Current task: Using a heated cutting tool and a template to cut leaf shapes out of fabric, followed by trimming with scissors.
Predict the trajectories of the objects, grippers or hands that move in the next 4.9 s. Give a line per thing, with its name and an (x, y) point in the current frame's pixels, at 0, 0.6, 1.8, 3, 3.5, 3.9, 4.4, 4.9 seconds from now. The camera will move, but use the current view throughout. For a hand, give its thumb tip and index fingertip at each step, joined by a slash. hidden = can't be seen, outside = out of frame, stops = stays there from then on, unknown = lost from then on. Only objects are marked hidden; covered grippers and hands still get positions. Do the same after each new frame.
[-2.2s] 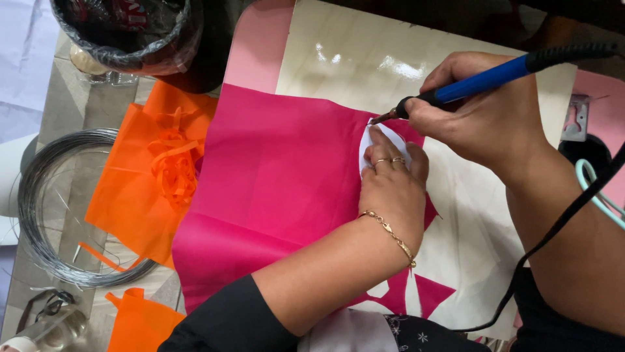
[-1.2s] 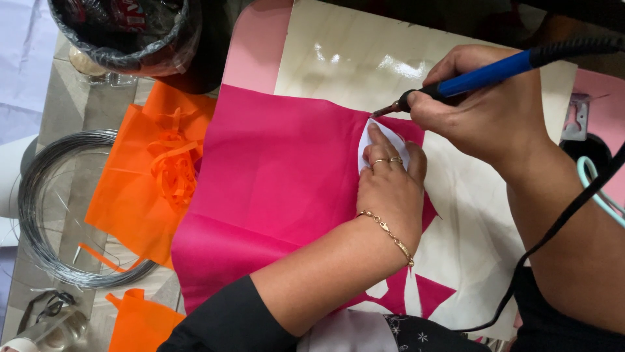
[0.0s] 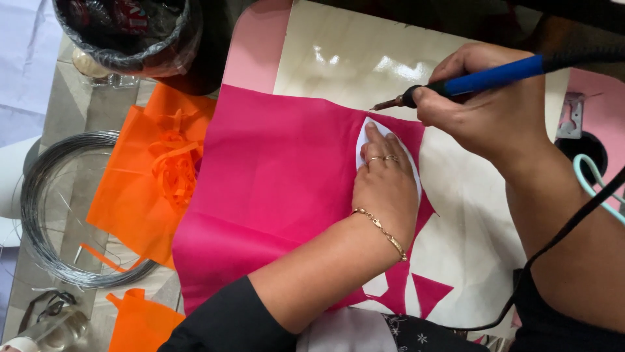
blue-handled soldering iron: (483, 80) (490, 86) (459, 273) (424, 250) (420, 253) (422, 257) (425, 255) (428, 261)
magenta fabric sheet: (283, 186) (283, 188) (317, 238) (312, 231) (312, 234) (311, 237) (307, 241) (308, 243)
white leaf-shaped paper template: (403, 152) (406, 153) (391, 178) (392, 170) (392, 172) (391, 175) (388, 180) (389, 181)
left hand: (392, 173)/(389, 136) (390, 171)/(389, 135) (357, 141)/(368, 143) (369, 123)/(377, 134) (371, 126)/(377, 136) (360, 159)/(377, 140) (356, 145)/(369, 151) (353, 149)/(368, 154)
right hand: (421, 92)/(433, 92) (425, 90)/(442, 90) (406, 234)/(429, 243) (380, 208)/(396, 220) (375, 212)/(391, 225) (378, 218)/(391, 230) (377, 219)/(396, 227) (377, 226)/(399, 233)

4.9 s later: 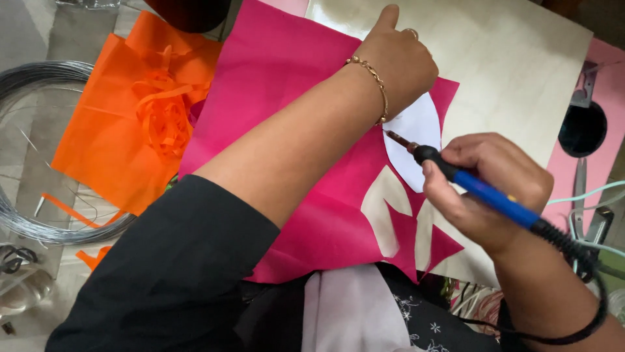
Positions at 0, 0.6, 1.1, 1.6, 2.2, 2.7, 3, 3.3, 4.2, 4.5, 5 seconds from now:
blue-handled soldering iron: (480, 190) (479, 206) (484, 213) (486, 219) (484, 224) (467, 228) (460, 226) (459, 223) (462, 233) (463, 235) (465, 238)
magenta fabric sheet: (322, 191) (323, 195) (281, 93) (280, 95) (279, 97) stops
left hand: (381, 91)/(395, 98) (390, 82)/(396, 95) (392, 93)/(396, 103) (392, 95)/(397, 103) (398, 94)/(399, 102) (391, 100)/(395, 104) (393, 100)/(397, 104) (392, 102)/(399, 103) (392, 104)/(400, 100) (393, 102)/(400, 100) (389, 107)/(398, 102)
right hand: (425, 157)/(449, 163) (425, 168)/(449, 176) (429, 177)/(454, 184) (432, 180)/(456, 189) (430, 181)/(453, 192) (421, 180)/(445, 191) (416, 177)/(436, 186) (414, 177)/(436, 185) (417, 187)/(442, 196) (417, 188)/(441, 199) (423, 191)/(445, 202)

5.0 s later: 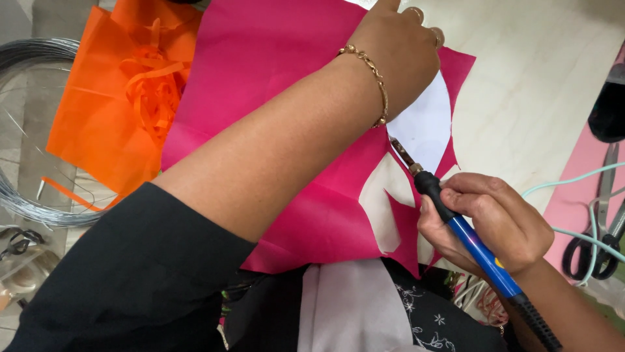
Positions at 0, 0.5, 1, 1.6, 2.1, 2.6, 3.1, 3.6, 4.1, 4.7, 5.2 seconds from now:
blue-handled soldering iron: (472, 242) (477, 243) (475, 241) (477, 243) (483, 244) (487, 242) (495, 245) (501, 245) stops
magenta fabric sheet: (269, 80) (269, 82) (269, 84) (269, 83) (269, 83) (264, 85) (261, 90) (259, 90) (259, 95) stops
left hand: (394, 87)/(406, 81) (390, 101)/(406, 84) (390, 98)/(405, 85) (385, 98)/(400, 88) (388, 130)/(404, 82) (386, 130)/(400, 81) (383, 128)/(392, 85) (377, 118)/(391, 92) (372, 113)/(393, 93) (358, 115)/(390, 90) (360, 115)/(387, 93)
right hand: (426, 187)/(451, 201) (427, 193)/(454, 204) (427, 189)/(454, 202) (426, 193)/(452, 204) (426, 197)/(455, 203) (431, 196)/(457, 202) (434, 201)/(460, 205) (439, 205)/(463, 204) (435, 198)/(461, 201) (432, 198)/(458, 197) (437, 204)/(462, 201)

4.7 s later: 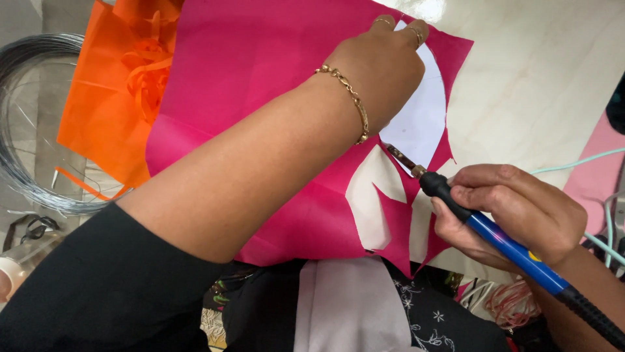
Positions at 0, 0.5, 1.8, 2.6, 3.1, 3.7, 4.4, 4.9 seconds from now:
blue-handled soldering iron: (503, 242) (504, 244) (505, 253) (510, 256) (514, 258) (518, 265) (524, 270) (526, 273)
magenta fabric sheet: (259, 90) (259, 92) (266, 109) (266, 110) (268, 110) stops
left hand: (361, 107)/(395, 81) (363, 107)/(392, 84) (367, 113)/(389, 81) (367, 141)/(413, 34) (379, 139)/(423, 28) (374, 138)/(423, 28) stops
right hand: (430, 196)/(458, 196) (435, 202)/(463, 199) (437, 212)/(464, 209) (445, 223)/(469, 212) (447, 223)/(472, 217) (450, 227)/(474, 225) (457, 231)/(478, 228) (462, 238)/(486, 233)

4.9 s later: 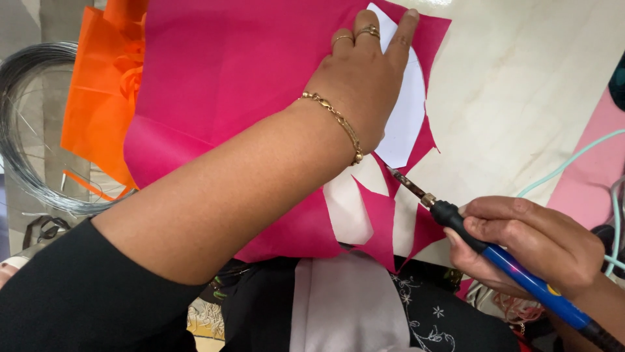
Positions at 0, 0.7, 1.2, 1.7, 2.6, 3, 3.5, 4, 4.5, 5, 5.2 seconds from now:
blue-handled soldering iron: (515, 271) (520, 273) (515, 278) (516, 281) (549, 242) (544, 201) (537, 197) (536, 196) (541, 194) (544, 192) (546, 191)
magenta fabric sheet: (256, 108) (258, 110) (261, 119) stops
white leaf-shaped paper template: (409, 98) (411, 98) (391, 55) stops
left hand: (363, 127)/(406, 13) (355, 135)/(417, 24) (380, 152)/(434, 26) (380, 148)/(436, 29) (371, 140)/(438, 35) stops
right hand: (448, 234)/(473, 228) (449, 236)/(471, 229) (447, 236)/(466, 230) (447, 243)/(466, 230) (484, 224)/(510, 217) (489, 192)/(511, 195) (484, 187)/(505, 190) (482, 188)/(501, 190) (489, 184)/(506, 191) (493, 182)/(508, 190) (494, 182)/(512, 188)

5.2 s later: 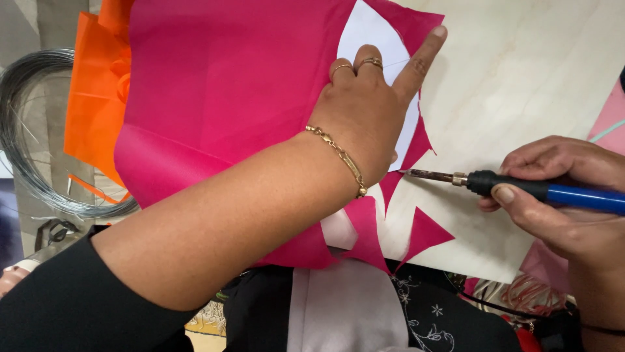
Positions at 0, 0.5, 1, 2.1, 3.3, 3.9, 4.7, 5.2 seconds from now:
blue-handled soldering iron: (546, 194) (550, 193) (583, 220) outside outside stops
magenta fabric sheet: (254, 122) (254, 122) (247, 114) (241, 83) (163, 158) (155, 122) (188, 119) (188, 119)
white leaf-shaped paper template: (388, 54) (388, 52) (392, 51) (399, 89) (365, 68) (367, 68) (397, 109) (396, 106)
magenta fabric corner scrap: hidden hidden hidden hidden (411, 17) (411, 17) (418, 30) (409, 19)
left hand: (368, 141)/(431, 33) (375, 148)/(431, 30) (396, 151)/(432, 25) (315, 165)/(305, 95) (290, 119)/(292, 59) (314, 19)/outside (382, 138)/(387, 65) (385, 134)/(383, 66)
right hand: (493, 183)/(511, 189) (498, 183)/(516, 186) (502, 198)/(537, 201) outside (392, 114)/(361, 92) (408, 115)/(365, 93) (451, 47)/(444, 26) (406, 33)/(419, 23)

